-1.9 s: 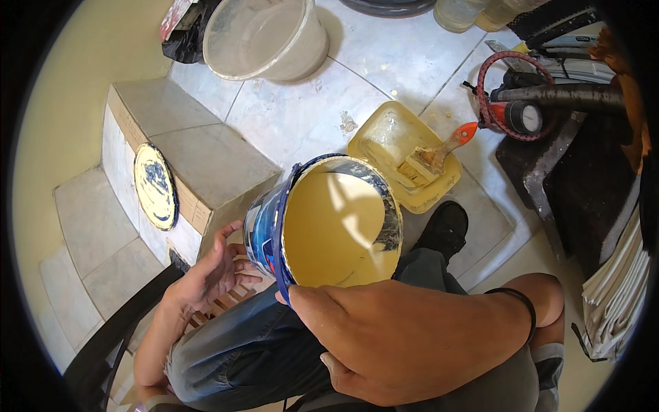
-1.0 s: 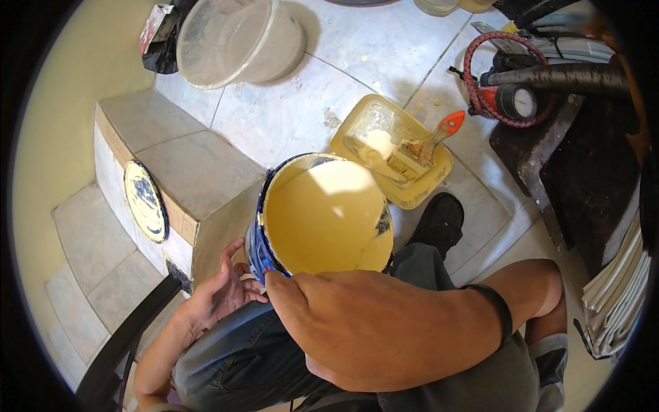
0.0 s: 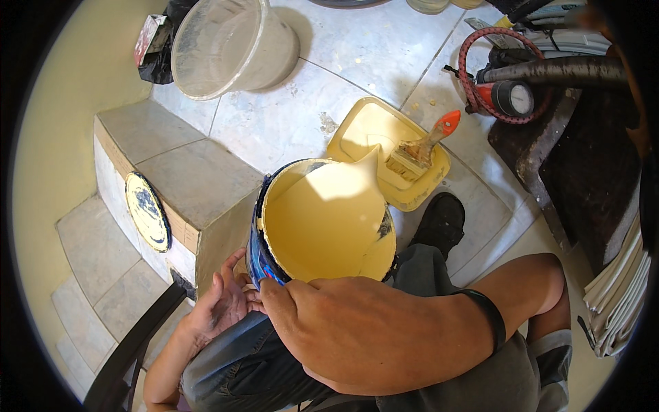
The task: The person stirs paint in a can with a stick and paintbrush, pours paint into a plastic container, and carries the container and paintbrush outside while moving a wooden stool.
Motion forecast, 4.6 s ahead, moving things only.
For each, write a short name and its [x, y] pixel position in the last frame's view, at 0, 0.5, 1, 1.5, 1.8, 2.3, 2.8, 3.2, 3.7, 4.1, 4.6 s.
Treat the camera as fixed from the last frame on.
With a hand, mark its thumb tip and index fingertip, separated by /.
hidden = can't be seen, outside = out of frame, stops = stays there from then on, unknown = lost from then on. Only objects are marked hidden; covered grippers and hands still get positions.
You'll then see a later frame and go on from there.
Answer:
blue can of yellow paint: [324, 224] [323, 224] [323, 222] [323, 224] [321, 225] [321, 220] [324, 213] [325, 218] [326, 208] [328, 213] [319, 222]
left hand: [212, 272]/[251, 252] [211, 278]/[243, 250] [211, 278]/[244, 250] [212, 279]/[245, 251] [219, 257]/[257, 244] [225, 256]/[262, 245] [251, 243]/[268, 230] [260, 239]/[276, 232] [261, 240]/[265, 200] [274, 229]/[265, 196] [270, 234]/[264, 196]
right hand: [315, 336]/[306, 304] [314, 336]/[299, 300] [311, 334]/[296, 293] [314, 333]/[293, 293] [310, 341]/[276, 289] [315, 333]/[286, 285] [318, 320]/[294, 279] [316, 319]/[301, 289] [320, 314]/[287, 253] [333, 322]/[297, 272] [403, 216]/[405, 192]

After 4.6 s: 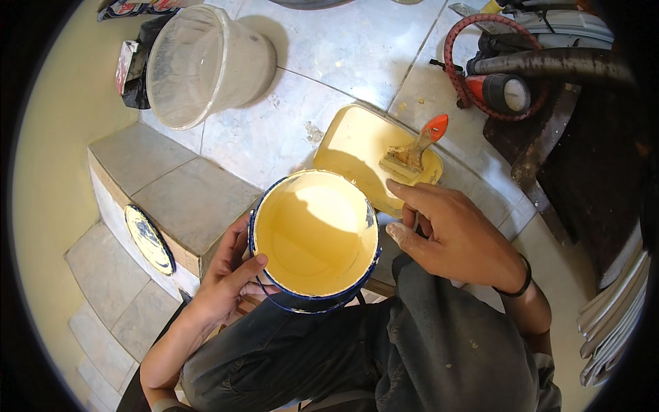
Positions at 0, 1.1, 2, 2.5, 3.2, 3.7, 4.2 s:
blue can of yellow paint: [314, 238] [320, 245] [306, 256] [293, 239] [283, 250] [239, 246] [248, 77]
left hand: [265, 255]/[258, 215] [277, 265]/[271, 220] [257, 281]/[251, 252] [243, 295]/[235, 264] [234, 297]/[226, 263] [188, 264]/[176, 230] [182, 124]/[192, 90]
right hand: [395, 234]/[397, 207] [346, 218]/[345, 177] [388, 210]/[372, 177] [389, 265]/[368, 235] [355, 278]/[310, 229] [478, 216]/[388, 173] [515, 198]/[447, 162]

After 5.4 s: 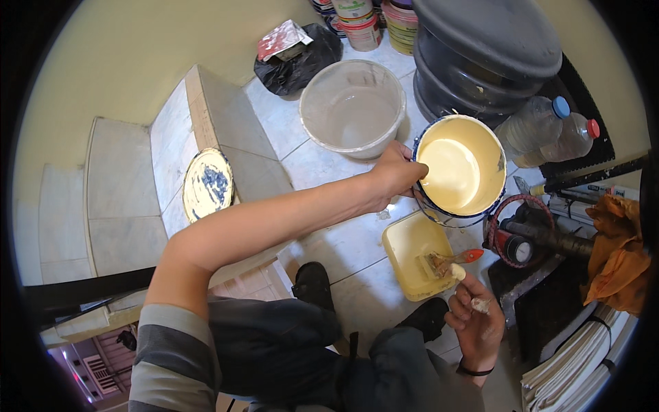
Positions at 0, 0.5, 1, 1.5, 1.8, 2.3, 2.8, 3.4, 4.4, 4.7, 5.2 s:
blue can of yellow paint: [459, 168] [445, 173] stops
orange rag: [617, 252] [617, 252] [617, 252] [617, 252] [617, 252] [617, 252] [617, 252] [617, 252] [641, 245] hidden hidden
left hand: [428, 172]/[415, 160] [177, 197]/[196, 173] [219, 291]/[218, 262] [215, 282]/[223, 254] [280, 259]/[305, 246] [367, 226]/[395, 263] [360, 224]/[393, 260] [363, 229]/[397, 263] [373, 211]/[404, 217] [625, 299]/[612, 265] [633, 255]/[611, 273]
right hand: [480, 297]/[458, 268] [347, 109]/[366, 109] [420, 70]/[366, 115] [429, 269]/[432, 257] [392, 293]/[413, 263] [387, 294]/[400, 264] [392, 304]/[394, 279] [389, 314]/[398, 280] [596, 287]/[609, 294] [606, 306]/[604, 305] unknown

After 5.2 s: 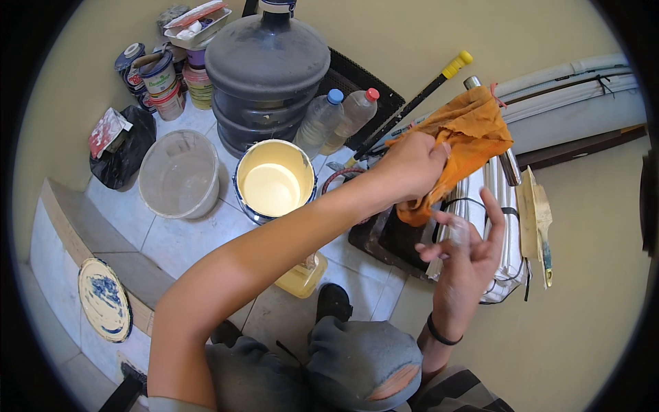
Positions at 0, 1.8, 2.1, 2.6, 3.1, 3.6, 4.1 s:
round blue paint can lid: [104, 300] [262, 169] [300, 182] [278, 180] [281, 182] stops
yellow plastic container: [303, 276] [303, 276] [303, 276] [282, 265] [279, 268] [217, 276] hidden
paintbrush with orange handle: [307, 265] [307, 265] [307, 265] [307, 265] [302, 264] [251, 268] hidden
orange rag: [458, 144] [440, 154] stops
left hand: [447, 146]/[436, 169] [144, 250]/[178, 230] [263, 284]/[269, 289] [285, 275]/[279, 287] [276, 284]/[269, 285] [220, 311]/[217, 296] unknown
right hand: [461, 219]/[480, 195] [309, 225]/[307, 197] [328, 235]/[323, 221] [306, 228]/[296, 216] [304, 224]/[297, 215] [314, 222]/[312, 195] [522, 383]/[524, 351]

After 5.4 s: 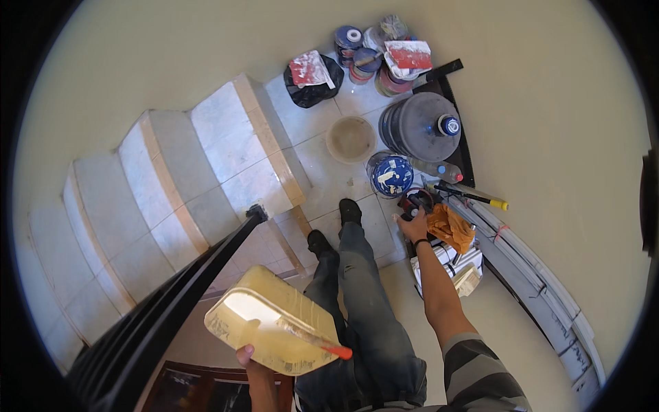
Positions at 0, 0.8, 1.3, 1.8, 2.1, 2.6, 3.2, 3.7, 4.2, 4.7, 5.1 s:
yellow plastic container: [273, 321] [279, 277] [279, 281] [282, 279] [281, 274] [238, 392] hidden outside [163, 385] [138, 376] [116, 362]
paintbrush with orange handle: [314, 340] hidden hidden hidden hidden outside hidden outside [153, 390] [129, 378] [109, 363]
left hand: [246, 347]/[255, 315] [251, 279]/[255, 264] [253, 280]/[256, 266] [254, 277]/[256, 264] [253, 276]/[256, 262] [265, 372]/[268, 339] outside [239, 402]/[234, 391] [187, 366]/[185, 358] [157, 365]/[158, 358] [132, 354]/[133, 349]
right hand: [394, 217]/[422, 205] [377, 172]/[415, 165] [380, 174]/[415, 164] [377, 173]/[414, 164] [374, 171]/[412, 162] [403, 246]/[417, 229] [393, 209]/[399, 198] [288, 229]/[281, 216] [193, 252]/[191, 242] [136, 297]/[132, 292] [136, 271]/[136, 264]

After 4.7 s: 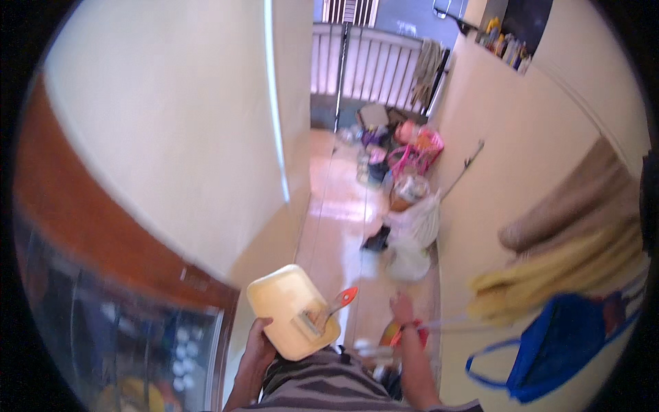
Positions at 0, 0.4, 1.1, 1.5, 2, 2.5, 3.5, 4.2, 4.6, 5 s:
yellow plastic container: [292, 312] [339, 171] [350, 94] [336, 71] [299, 63] [284, 66] [304, 58] [319, 57] [319, 57] [320, 70]
paintbrush with orange handle: [324, 313] [360, 173] [364, 92] [347, 67] [303, 57] [287, 51] [299, 38] [322, 44] [322, 43] [319, 49]
left hand: [268, 318]/[276, 306] [323, 167]/[325, 171] [338, 93]/[340, 98] [332, 70]/[330, 76] [300, 63]/[295, 69] [288, 65]/[283, 72] [314, 56]/[309, 63] [327, 55]/[324, 64] [327, 55]/[324, 65] [328, 69]/[322, 74]
right hand: [388, 298]/[396, 290] [403, 294]/[407, 295] [403, 126]/[405, 127] [365, 128]/[366, 132] [310, 53]/[305, 60] [282, 47]/[282, 49] [297, 37]/[298, 37] [321, 44]/[321, 42] [320, 44]/[322, 42] [319, 48]/[316, 49]

